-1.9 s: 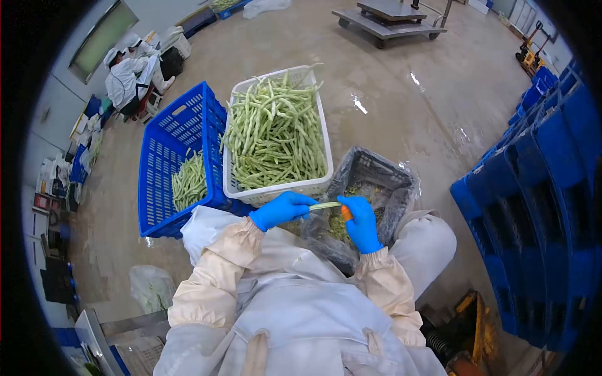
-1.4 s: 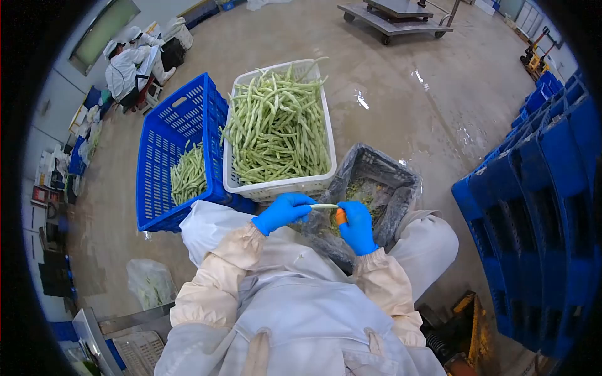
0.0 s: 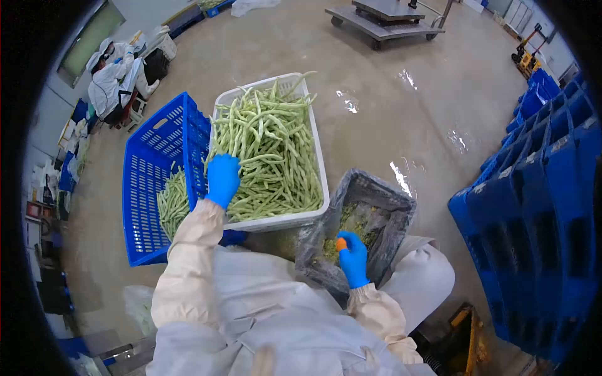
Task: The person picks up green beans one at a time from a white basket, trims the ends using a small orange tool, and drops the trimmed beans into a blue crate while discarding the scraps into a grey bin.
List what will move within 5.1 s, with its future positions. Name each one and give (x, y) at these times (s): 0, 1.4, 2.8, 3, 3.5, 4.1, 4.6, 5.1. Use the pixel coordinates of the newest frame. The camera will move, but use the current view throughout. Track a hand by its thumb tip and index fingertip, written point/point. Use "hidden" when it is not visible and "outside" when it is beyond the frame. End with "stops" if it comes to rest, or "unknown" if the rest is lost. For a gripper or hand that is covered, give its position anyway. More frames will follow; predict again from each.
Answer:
small orange trimming tool: (341, 244) (360, 250) (353, 255) (370, 244) (354, 246) (344, 242) (340, 262) (342, 262)
green bean: hidden (296, 202) (318, 245) (316, 241) hidden hidden hidden hidden
green bean: hidden hidden hidden hidden hidden (255, 159) (295, 225) (298, 226)
left hand: (236, 170)/(237, 168) (308, 238)/(315, 231) (304, 251)/(307, 243) (296, 252)/(299, 243) (209, 189)/(206, 181) (239, 154)/(241, 153) (256, 203)/(262, 203) (278, 209)/(284, 201)
right hand: (339, 242)/(341, 234) (354, 249)/(352, 245) (354, 249)/(360, 232) (369, 243)/(378, 229) (354, 246)/(353, 236) (342, 238)/(342, 231) (336, 258)/(331, 246) (338, 261)/(337, 251)

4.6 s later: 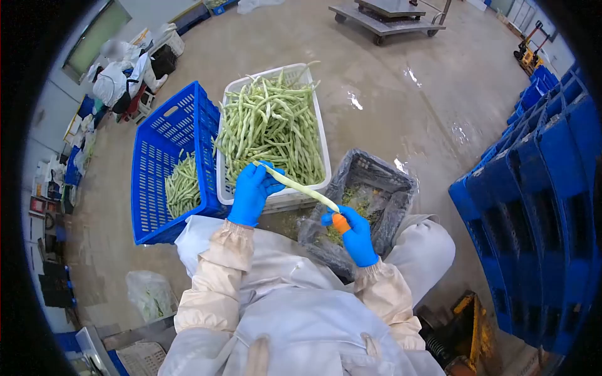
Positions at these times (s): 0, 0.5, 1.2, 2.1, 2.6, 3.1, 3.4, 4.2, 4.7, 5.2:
small orange trimming tool: (340, 223) (343, 225) (413, 215) (339, 222) (356, 220) (331, 226) (343, 212) (340, 232) (357, 225) (343, 229)
green bean: (298, 186) (301, 187) (310, 225) (308, 220) hidden hidden hidden hidden hidden hidden
green bean: hidden hidden hidden hidden hidden hidden (271, 163) (290, 214) (331, 213) (309, 184)
left hand: (262, 165)/(268, 166) (283, 171)/(288, 166) (308, 226)/(318, 219) (293, 202)/(299, 197) (195, 143)/(194, 139) (271, 159)/(270, 160) (247, 169)/(252, 164) (287, 220)/(302, 213) (324, 212)/(330, 208) (295, 166)/(309, 157)
right hand: (336, 218)/(331, 208) (338, 223)/(337, 214) (408, 214)/(410, 208) (336, 218)/(334, 215) (360, 217)/(362, 208) (339, 225)/(336, 216) (341, 209)/(343, 197) (337, 226)/(330, 218) (353, 218)/(344, 217) (339, 225)/(331, 220)

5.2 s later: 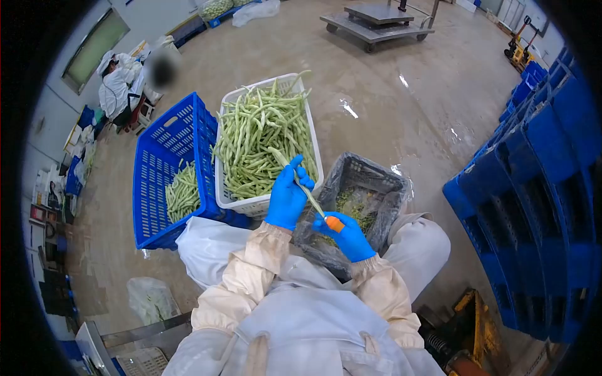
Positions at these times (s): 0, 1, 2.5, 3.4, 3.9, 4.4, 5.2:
small orange trimming tool: (334, 224) (359, 212) (341, 217) (333, 222) (334, 221) (339, 216) (335, 222)
green bean: (300, 182) (163, 180) hidden hidden hidden hidden hidden
green bean: hidden hidden (304, 206) (297, 182) (296, 184) (309, 198) hidden
left hand: (287, 165)/(300, 158) (195, 165)/(192, 159) (284, 208)/(287, 201) (303, 187)/(307, 180) (303, 191)/(308, 183) (293, 209)/(299, 198) (262, 163)/(262, 163)
right hand: (330, 220)/(322, 216) (360, 208)/(363, 204) (335, 213)/(327, 212) (329, 219)/(322, 216) (330, 218)/(322, 217) (337, 216)/(335, 212) (337, 220)/(340, 209)

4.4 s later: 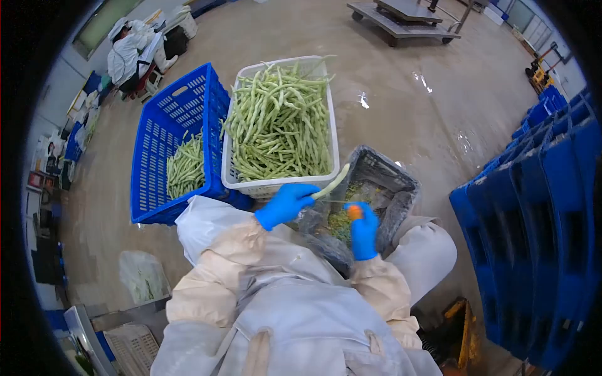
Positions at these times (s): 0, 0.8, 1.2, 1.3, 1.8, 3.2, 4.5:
small orange trimming tool: (355, 212) (346, 216) (351, 206) (349, 204) (351, 224) (340, 220) (370, 209)
green bean: hidden hidden (282, 139) (296, 159) (307, 196) (317, 157) hidden
left hand: (308, 199)/(315, 189) (274, 145)/(274, 145) (259, 146)/(263, 138) (267, 162)/(274, 152) (275, 195)/(281, 186) (313, 157)/(322, 148) (185, 158)/(184, 149)
right hand: (352, 213)/(350, 208) (348, 214)/(353, 204) (349, 204)/(353, 194) (349, 199)/(353, 188) (346, 218)/(336, 212) (339, 215)/(333, 210) (369, 210)/(369, 212)

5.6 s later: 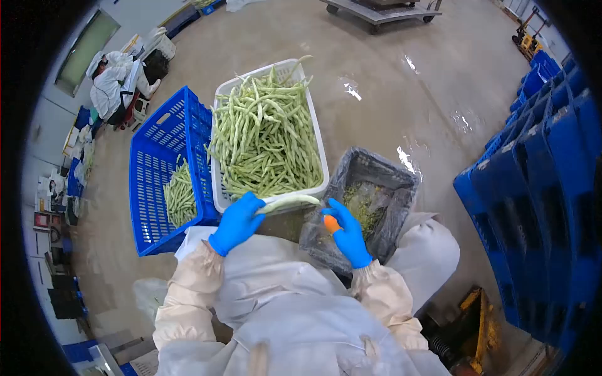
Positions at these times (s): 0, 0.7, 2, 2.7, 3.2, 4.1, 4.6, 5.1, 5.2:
small orange trimming tool: (331, 224) (341, 238) (340, 220) (333, 232) (325, 245) (317, 252) (369, 218) (334, 242) (335, 239)
green bean: (285, 200) (297, 224) hidden hidden hidden hidden hidden hidden hidden
green bean: hidden hidden hidden (281, 213) (273, 229) (292, 227) (298, 232) (307, 219) (309, 220)
left hand: (261, 215)/(261, 205) (273, 232)/(272, 224) (273, 154)/(274, 153) (260, 191)/(269, 191) (248, 202)/(261, 199) (277, 192)/(285, 188) (306, 217)/(313, 222) (302, 222)/(301, 218) (302, 223)/(301, 218)
right hand: (329, 219)/(330, 205) (334, 235)/(327, 234) (339, 219)/(342, 213) (330, 228)/(330, 210) (320, 242)/(315, 234) (314, 247)/(312, 240) (357, 220)/(358, 213) (332, 237)/(331, 223) (332, 236)/(332, 225)

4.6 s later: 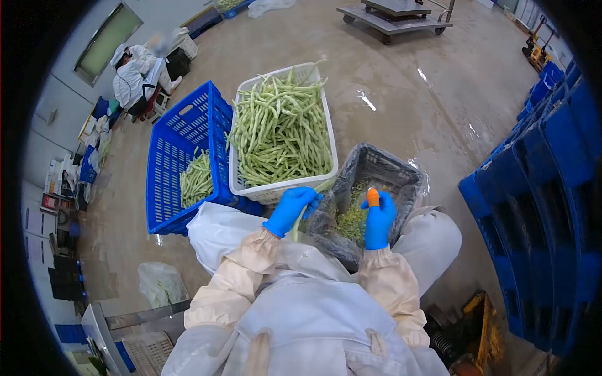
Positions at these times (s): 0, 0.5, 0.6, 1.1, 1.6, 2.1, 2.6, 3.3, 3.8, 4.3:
small orange trimming tool: (373, 197) (339, 215) (340, 213) (321, 223) (361, 199) (345, 207) (347, 197) (340, 211) (348, 210) (346, 209)
green bean: (306, 206) (315, 194) (317, 195) (307, 203) (202, 155) hidden hidden hidden hidden hidden
green bean: hidden hidden hidden hidden hidden hidden (301, 176) (316, 205) (319, 200) (279, 167)
left hand: (314, 192)/(320, 199) (310, 197)/(310, 195) (311, 198)/(309, 194) (296, 208)/(296, 205) (205, 165)/(205, 157) (280, 157)/(277, 160) (269, 181)/(266, 181) (309, 211)/(311, 201) (314, 204)/(317, 197) (263, 152)/(279, 145)
right hand: (361, 198)/(362, 192) (337, 210)/(337, 197) (337, 210)/(337, 200) (323, 222)/(325, 218) (359, 198)/(363, 200) (345, 206)/(350, 199) (347, 190)/(348, 183) (340, 206)/(335, 200) (342, 206)/(335, 204) (346, 206)/(341, 202)

